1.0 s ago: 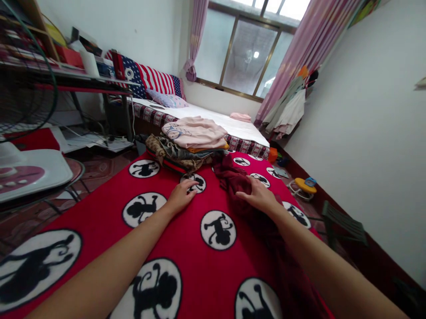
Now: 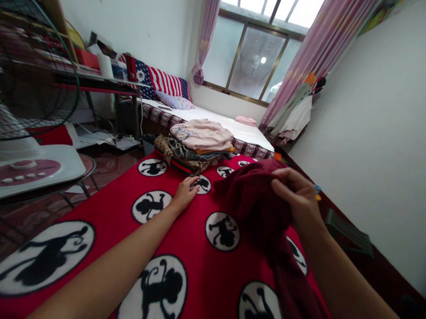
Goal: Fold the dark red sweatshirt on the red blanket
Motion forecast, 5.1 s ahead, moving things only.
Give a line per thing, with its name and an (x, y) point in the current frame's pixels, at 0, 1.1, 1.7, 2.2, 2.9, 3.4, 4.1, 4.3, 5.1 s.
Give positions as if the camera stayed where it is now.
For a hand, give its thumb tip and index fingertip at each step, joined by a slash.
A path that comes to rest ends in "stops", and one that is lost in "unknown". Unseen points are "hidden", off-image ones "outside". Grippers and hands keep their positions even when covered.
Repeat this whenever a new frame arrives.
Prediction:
dark red sweatshirt: (261, 211) (256, 234) (285, 229) (267, 230) (234, 232) (237, 229) (227, 240) (222, 239) (265, 175)
left hand: (199, 187)/(202, 179) (199, 188)/(203, 183) (201, 189)/(204, 185) (237, 215)/(241, 205) (225, 201)/(223, 186) (228, 231)/(234, 221) (227, 236)/(229, 222) (211, 227)/(219, 200) (198, 145)/(203, 140)
right hand: (269, 185)/(270, 183) (253, 198)/(260, 181) (338, 218)/(341, 217) unknown

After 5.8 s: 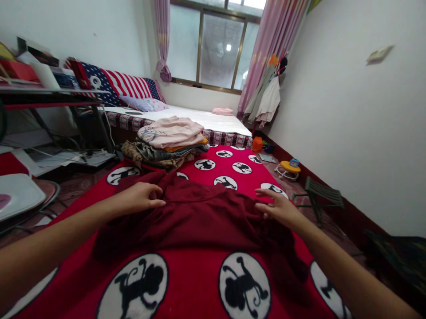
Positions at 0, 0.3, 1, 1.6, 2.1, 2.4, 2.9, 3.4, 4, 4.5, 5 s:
dark red sweatshirt: (203, 220) (202, 218) (219, 170) (211, 177) (203, 167) (202, 211) (199, 236) (195, 235) (204, 235) (205, 236) (205, 229)
left hand: (167, 203)/(163, 198) (161, 235)/(167, 218) (190, 125)/(193, 122) (166, 195)/(179, 186) (170, 168)/(180, 161) unknown
right hand: (254, 204)/(252, 190) (244, 207)/(246, 203) (276, 146)/(279, 139) (245, 211)/(234, 201) (249, 185)/(244, 185) (271, 248)/(268, 256) (239, 203)/(236, 202) (246, 200)/(242, 200) (266, 208)/(272, 198) (293, 227)/(285, 223) unknown

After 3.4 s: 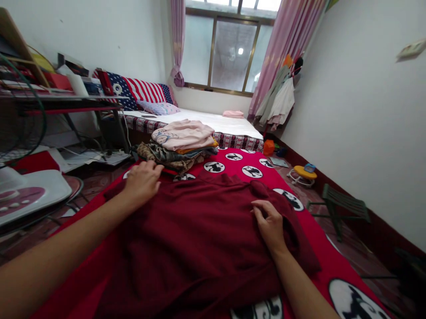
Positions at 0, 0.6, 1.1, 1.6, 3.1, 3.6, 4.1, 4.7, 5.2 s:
dark red sweatshirt: (203, 237) (212, 239) (213, 240) (213, 233) (226, 210) (225, 207) (222, 215) (221, 216) (222, 233)
right hand: (256, 206)/(252, 205) (277, 216)/(284, 205) (308, 238)/(299, 233) unknown

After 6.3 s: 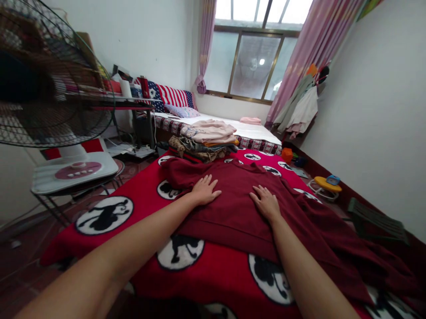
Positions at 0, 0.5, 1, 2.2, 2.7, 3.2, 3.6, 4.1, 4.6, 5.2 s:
dark red sweatshirt: (236, 202) (230, 203) hidden (261, 206) (258, 208) (265, 210) (263, 208) (254, 205) (262, 213) (266, 213)
left hand: (220, 193)/(216, 182) (171, 174)/(170, 164) unknown
right hand: (250, 193)/(252, 187) (253, 188)/(250, 189) (264, 186)/(260, 190) (311, 164)/(309, 159) (256, 180)/(255, 172) (277, 175)/(276, 174) (233, 165)/(235, 160) (236, 153)/(235, 153) (249, 171)/(253, 171) (263, 175)/(261, 173)

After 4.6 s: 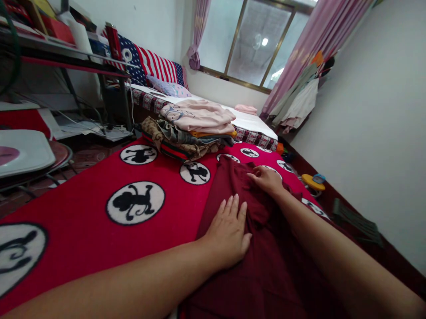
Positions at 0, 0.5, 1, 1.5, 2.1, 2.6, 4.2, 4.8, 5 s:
dark red sweatshirt: (263, 235) (268, 236) (260, 228) (256, 234) (271, 243) (295, 257) (283, 243) (273, 244) (271, 243)
left hand: (252, 236)/(246, 204) (252, 236)/(245, 207) (254, 238)/(247, 210) (254, 238)/(247, 209) (251, 235)/(247, 210) outside/(251, 293) (241, 214)/(234, 195) (190, 168)/(184, 160) (192, 177)/(184, 161)
right hand: (247, 174)/(251, 173) (266, 181)/(263, 178) (218, 155)/(223, 154) (225, 155)/(227, 153) (267, 227)/(253, 219) (265, 231)/(255, 211) (397, 204)/(403, 200) (274, 192)/(267, 193) (285, 198)/(285, 198)

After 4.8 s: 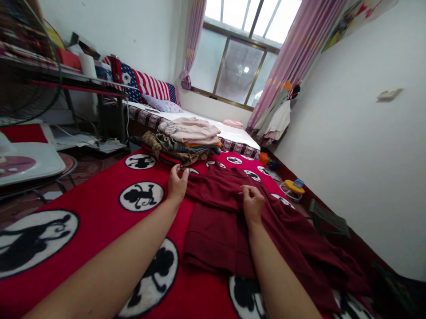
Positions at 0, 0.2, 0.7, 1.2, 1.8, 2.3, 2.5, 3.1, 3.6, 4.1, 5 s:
left hand: (185, 169)/(180, 164) (186, 177)/(180, 165) (185, 173)/(188, 165) (246, 233)/(254, 222) (246, 233)/(253, 230) (210, 184)/(212, 183) (188, 178)/(176, 168) (186, 176)/(180, 172) (234, 153)/(230, 152) (231, 201)/(230, 192) (239, 196)/(239, 193)
right hand: (247, 183)/(244, 186) (258, 190)/(259, 191) (257, 196)/(258, 198) (253, 191)/(254, 193) (249, 183)/(250, 182) (229, 189)/(231, 182) (231, 187)/(232, 183) (263, 181)/(252, 185) (289, 198)/(271, 192) (276, 189)/(267, 191) (294, 201)/(291, 198)

